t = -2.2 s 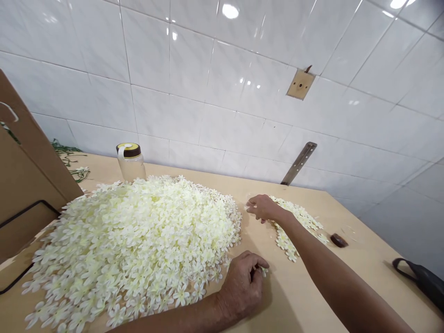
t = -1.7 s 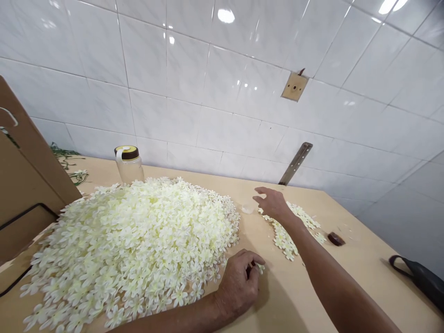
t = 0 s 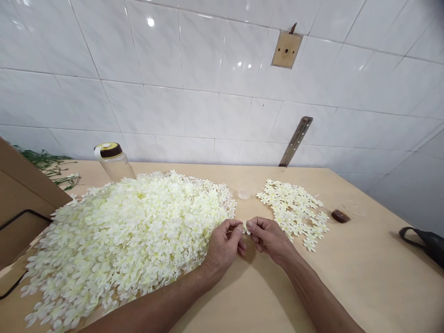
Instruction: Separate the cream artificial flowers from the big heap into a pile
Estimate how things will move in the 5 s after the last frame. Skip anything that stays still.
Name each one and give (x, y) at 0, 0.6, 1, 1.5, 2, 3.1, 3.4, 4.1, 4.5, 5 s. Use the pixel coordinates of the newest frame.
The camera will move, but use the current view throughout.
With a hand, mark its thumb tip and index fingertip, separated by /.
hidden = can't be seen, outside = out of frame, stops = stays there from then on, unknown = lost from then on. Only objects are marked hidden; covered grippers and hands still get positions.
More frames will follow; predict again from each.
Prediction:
small stack of cream artificial flowers: (245, 228) (242, 225) (241, 226) (245, 234) (239, 224) (241, 223) (240, 225) (240, 226) (237, 223) (238, 221)
left hand: (244, 226)/(244, 226) (241, 223)/(239, 225) (238, 222)/(237, 226) (243, 230)/(244, 232) (237, 219)/(237, 223) (244, 225)/(238, 222) (243, 226)/(238, 223) (241, 223)/(238, 223) (237, 219)/(235, 219) (242, 224)/(236, 220)
right hand: (247, 222)/(252, 234) (245, 218)/(249, 237) (249, 215)/(248, 226) (240, 205)/(239, 209) (240, 212)/(241, 223) (245, 214)/(250, 231) (248, 211)/(248, 221) (239, 205)/(238, 206) (239, 216)/(244, 230) (242, 216)/(249, 233)

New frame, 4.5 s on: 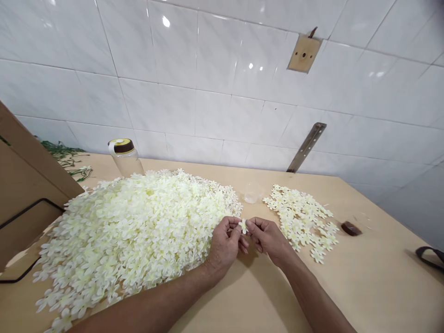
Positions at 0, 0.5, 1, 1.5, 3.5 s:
left hand: (244, 223)/(241, 223) (249, 229)/(242, 224) (248, 232)/(242, 226) (248, 228)/(242, 225) (248, 227)/(243, 226)
right hand: (246, 220)/(250, 235) (249, 220)/(255, 238) (256, 212)/(257, 224) (246, 217)/(244, 225) (248, 218)/(246, 217)

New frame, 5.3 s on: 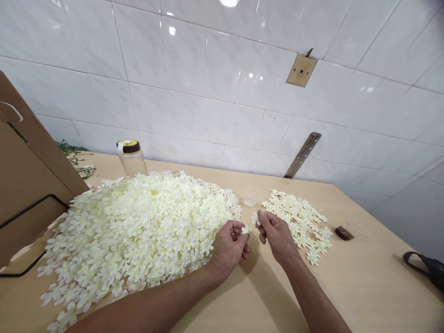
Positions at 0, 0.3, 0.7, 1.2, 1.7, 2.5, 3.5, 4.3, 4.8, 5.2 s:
single cream artificial flower: hidden hidden hidden hidden hidden hidden hidden (249, 223) (257, 219) (234, 207)
left hand: (252, 232)/(244, 228) (252, 235)/(245, 231) (248, 228)/(242, 225) (247, 226)/(243, 224) (250, 227)/(242, 224) (251, 231)/(244, 229) (246, 226)/(244, 225) (251, 231)/(243, 227) stops

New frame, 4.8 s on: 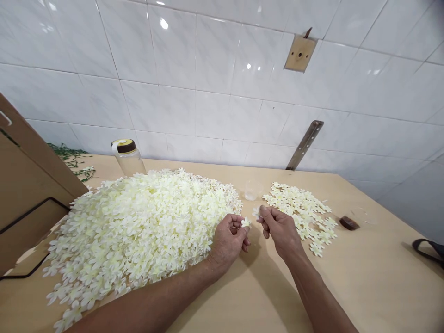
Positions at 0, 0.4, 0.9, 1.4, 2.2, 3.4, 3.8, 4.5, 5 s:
single cream artificial flower: (257, 213) (232, 202) hidden hidden hidden hidden hidden hidden hidden
right hand: (261, 207)/(260, 221) (238, 199)/(236, 203) (247, 213)/(249, 226) (249, 212)/(253, 227) (252, 209)/(254, 223) (250, 205)/(249, 211) (250, 218)/(253, 230) (252, 214)/(256, 233) (259, 210)/(257, 225)

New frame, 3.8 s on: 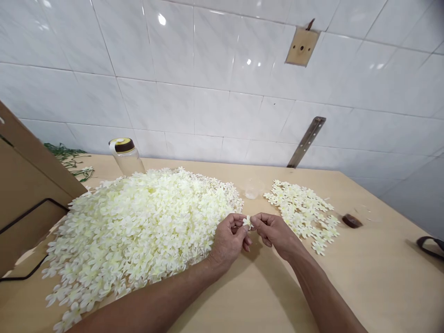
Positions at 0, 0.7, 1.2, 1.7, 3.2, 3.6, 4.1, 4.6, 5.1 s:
small stack of cream artificial flowers: (248, 222) (249, 221) (249, 221) (249, 223) (248, 222) (247, 221) (247, 222) (252, 230) (250, 227)
left hand: (253, 224)/(246, 220) (255, 224)/(247, 220) (253, 223)/(245, 220) (253, 225)/(247, 223) (250, 221)/(245, 219) (252, 224)/(245, 220) (251, 225)/(244, 221) (256, 232)/(251, 228) (255, 228)/(249, 226)
right hand: (251, 217)/(254, 230) (253, 214)/(258, 233) (260, 209)/(258, 224) (267, 207)/(269, 224) (250, 214)/(256, 230) (250, 213)/(255, 230) (257, 208)/(258, 221) (259, 208)/(259, 214) (252, 211)/(251, 211)

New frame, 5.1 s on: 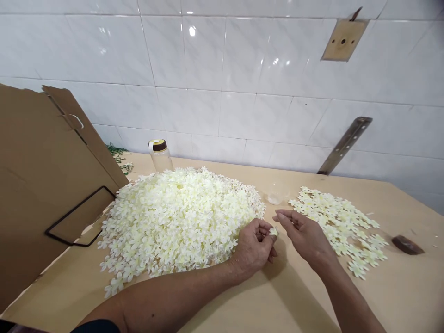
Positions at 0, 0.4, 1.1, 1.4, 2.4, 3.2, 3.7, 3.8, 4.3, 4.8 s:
single cream artificial flower: hidden hidden hidden hidden hidden hidden (277, 228) (278, 225) (280, 217) (288, 219)
left hand: (279, 234)/(272, 231) (271, 224)/(265, 223) (275, 228)/(265, 223) (272, 229)/(266, 223) (271, 226)/(268, 224) (279, 229)/(270, 225) (276, 231)/(270, 225) (276, 231)/(271, 225) (278, 230)/(271, 228) (279, 232)/(273, 230)
right hand: (277, 216)/(275, 216) (271, 220)/(274, 231) (270, 219)/(276, 237) (268, 224)/(275, 237) (273, 224)/(274, 234) (272, 218)/(281, 240) (278, 216)/(283, 232) (281, 214)/(284, 229) (286, 214)/(285, 228) (293, 213)/(294, 227)

